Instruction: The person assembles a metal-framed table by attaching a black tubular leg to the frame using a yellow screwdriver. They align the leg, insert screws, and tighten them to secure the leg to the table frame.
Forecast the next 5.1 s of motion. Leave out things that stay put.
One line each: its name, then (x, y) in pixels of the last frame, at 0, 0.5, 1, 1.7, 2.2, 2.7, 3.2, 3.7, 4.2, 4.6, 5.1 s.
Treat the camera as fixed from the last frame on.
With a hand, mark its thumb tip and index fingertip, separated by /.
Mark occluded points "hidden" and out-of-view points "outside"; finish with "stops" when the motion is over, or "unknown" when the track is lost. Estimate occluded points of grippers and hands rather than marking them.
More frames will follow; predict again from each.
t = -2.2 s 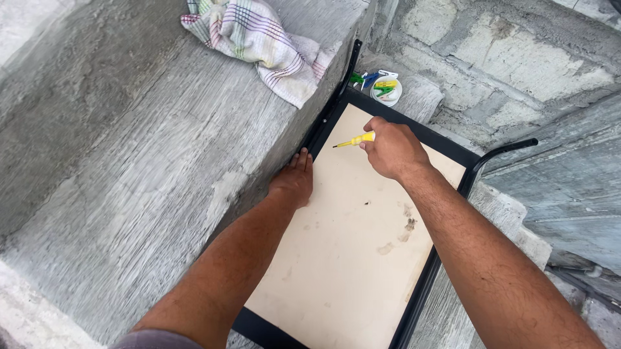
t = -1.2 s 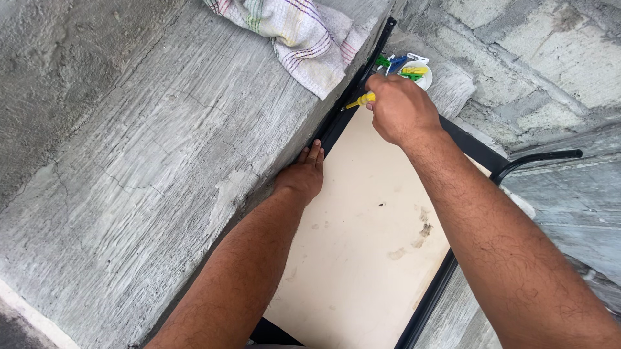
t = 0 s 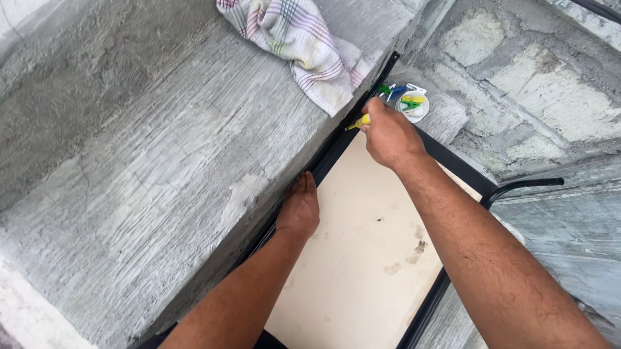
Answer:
yellow screwdriver: (362, 122) (373, 128) (369, 128) (371, 136) (423, 216) (453, 283) (460, 289) outside outside (446, 323) (425, 300)
black-framed table with beige panel: (363, 238) (363, 238) (363, 238) (363, 238) (363, 238) (363, 238) (363, 238) (387, 233) (410, 225) (466, 258) (462, 253)
black tubular leg: (291, 201) (293, 202) (294, 206) (296, 203) (300, 200) (304, 196) (297, 200) (309, 179) stops
left hand: (309, 203)/(303, 175) (305, 197)/(307, 179) (303, 196)/(300, 189) (310, 201)/(300, 175) (309, 203)/(301, 181) (308, 202)/(304, 185) (308, 216)/(309, 190) (449, 332)/(469, 307) (460, 347)/outside outside outside
right hand: (363, 127)/(370, 113) (374, 135)/(383, 121) (372, 132)/(379, 119) (374, 143)/(382, 130) (449, 216)/(429, 218) (476, 293)/(467, 292) (487, 305)/(469, 297) outside outside (443, 320)/(442, 317) (416, 270)/(410, 261)

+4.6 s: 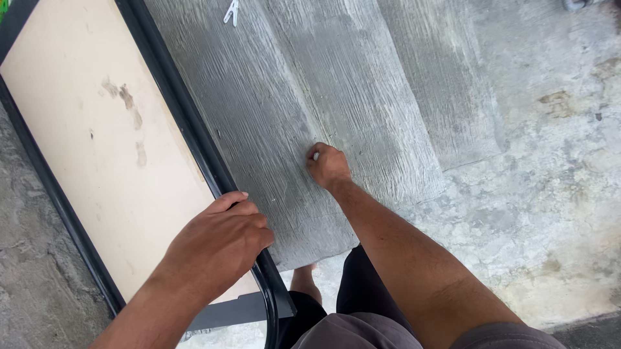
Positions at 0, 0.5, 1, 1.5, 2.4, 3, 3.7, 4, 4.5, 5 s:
yellow screwdriver: (316, 157) (278, 163) (264, 140) (289, 175) (283, 201) (286, 191) (30, 157) (7, 139) outside outside
black-framed table with beige panel: (121, 165) (103, 175) (110, 174) (126, 178) (125, 190) (125, 176) (134, 167) stops
black tubular leg: (53, 199) (53, 199) (53, 199) (53, 199) (88, 194) (104, 178) (118, 181) (121, 184) stops
left hand: (248, 239)/(253, 252) (243, 257)/(246, 269) (262, 255)/(252, 262) (262, 262)/(264, 265) (57, 258)/(14, 256) outside (19, 187)/outside (22, 187)/outside stops
right hand: (309, 160)/(309, 156) (233, 154)/(228, 148) (220, 140)/(221, 141) (246, 128)/(253, 129) (252, 162)/(258, 166) (250, 146)/(264, 150) outside outside outside outside

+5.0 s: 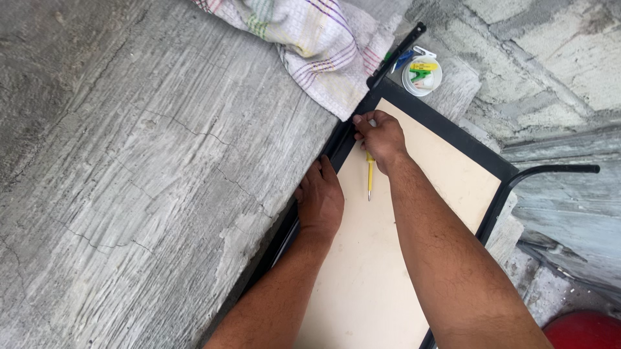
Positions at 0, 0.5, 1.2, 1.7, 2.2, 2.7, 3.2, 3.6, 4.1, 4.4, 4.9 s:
yellow screwdriver: (371, 162) (376, 165) (364, 124) (374, 159) (367, 147) (363, 150) (361, 151) (362, 151) (360, 151) stops
black tubular leg: (307, 199) (298, 202) (285, 201) (288, 199) (281, 193) (271, 199) (266, 201) (267, 203) (268, 203) (264, 202) (269, 207)
small silver screw: (353, 119) (355, 123) (355, 126) (364, 124) (364, 124) (362, 121) hidden hidden hidden hidden (353, 133)
left hand: (327, 182)/(321, 159) (325, 184)/(320, 160) (316, 188)/(317, 161) (318, 186)/(319, 161) (326, 184)/(322, 158) (347, 138)/(351, 116) (343, 137)/(343, 119) (344, 137)/(342, 121) (342, 139)/(338, 123) (334, 140)/(332, 124) (342, 127)/(340, 127)

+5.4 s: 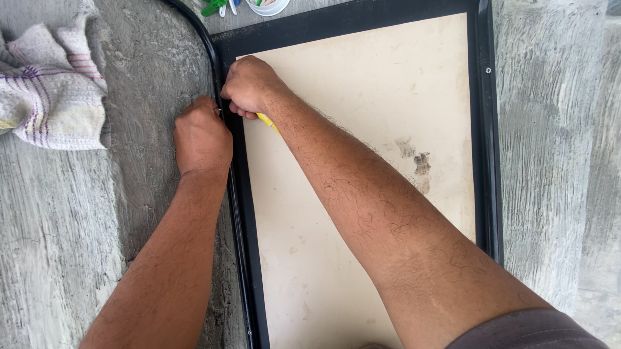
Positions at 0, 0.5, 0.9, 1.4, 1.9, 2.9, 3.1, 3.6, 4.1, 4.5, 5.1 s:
yellow screwdriver: (266, 119) (261, 119) (262, 120) (263, 121) (271, 124) (178, 97) (191, 93) (192, 96) (233, 71) (175, 104) (175, 95)
black tubular leg: (235, 213) (238, 214) (239, 212) (240, 213) (246, 226) (245, 211) stops
small silver screw: (218, 111) (220, 111) (221, 113) (221, 115) (220, 114) (220, 114) (220, 114) (219, 112) (235, 100) (214, 113) (218, 107)
left hand: (211, 114)/(212, 116) (211, 115)/(212, 115) (212, 115)/(213, 117) (213, 115)/(214, 118) (234, 131)/(209, 115) (271, 165)/(233, 141) stops
right hand: (226, 92)/(228, 94) (230, 93)/(227, 96) (227, 96)/(228, 100) (227, 99)/(230, 107) (231, 100)/(235, 106) (160, 85)/(165, 65) (177, 81)/(183, 62) (175, 82)/(182, 65) (221, 41)/(238, 33) (166, 102)/(164, 83) (150, 90)/(162, 61)

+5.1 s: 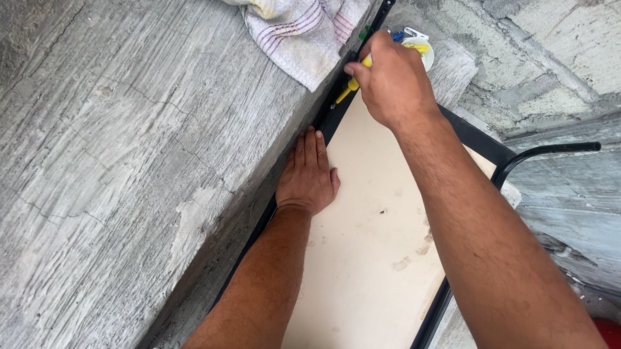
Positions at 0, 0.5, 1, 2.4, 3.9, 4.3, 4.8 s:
yellow screwdriver: (355, 82) (340, 96) (363, 96) (361, 97) (371, 88) (381, 84) (395, 88)
black tubular leg: (278, 194) (279, 195) (276, 195) (282, 192) (307, 200) (317, 208) (308, 207)
left hand: (333, 168)/(314, 132) (333, 166)/(314, 131) (332, 165)/(314, 130) (324, 153)/(310, 137) (339, 143)/(327, 132) (348, 145)/(332, 128) (344, 144)/(333, 137)
right hand: (347, 67)/(370, 60) (344, 75)/(374, 80) (370, 85)/(401, 99) (354, 96)/(386, 76) (365, 89)/(383, 83) (380, 82)/(385, 75) (397, 85)/(398, 79)

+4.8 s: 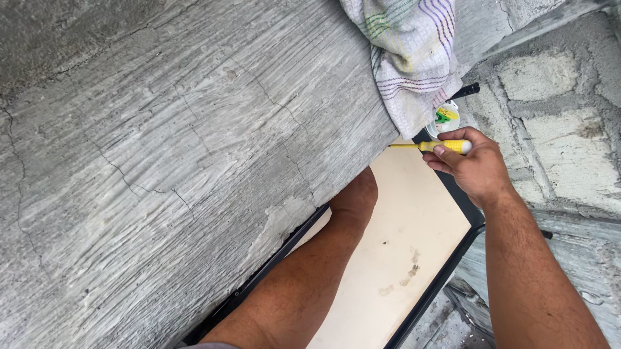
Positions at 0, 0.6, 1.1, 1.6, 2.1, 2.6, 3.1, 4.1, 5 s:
yellow screwdriver: (434, 146) (434, 150) (419, 146) (419, 143) (404, 134) (405, 130) (406, 126) (416, 201) (415, 176)
black tubular leg: (310, 221) (312, 222) (294, 202) (294, 187) (301, 198) (299, 194) (295, 197) (313, 201) (313, 187)
left hand: (362, 174)/(352, 164) (363, 187)/(357, 161) (351, 173)/(347, 174) (338, 156)/(330, 150) (337, 163)/(330, 155) (337, 162)/(331, 160) (335, 164)/(328, 160) (359, 185)/(354, 154) (369, 134)/(370, 127)
right hand: (438, 146)/(438, 140) (439, 148)/(442, 143) (420, 147)/(428, 142) (419, 144)/(428, 139) (413, 140)/(408, 125) (391, 130)/(405, 119) (410, 127)/(406, 118) (439, 205)/(426, 209) (429, 182)/(422, 181)

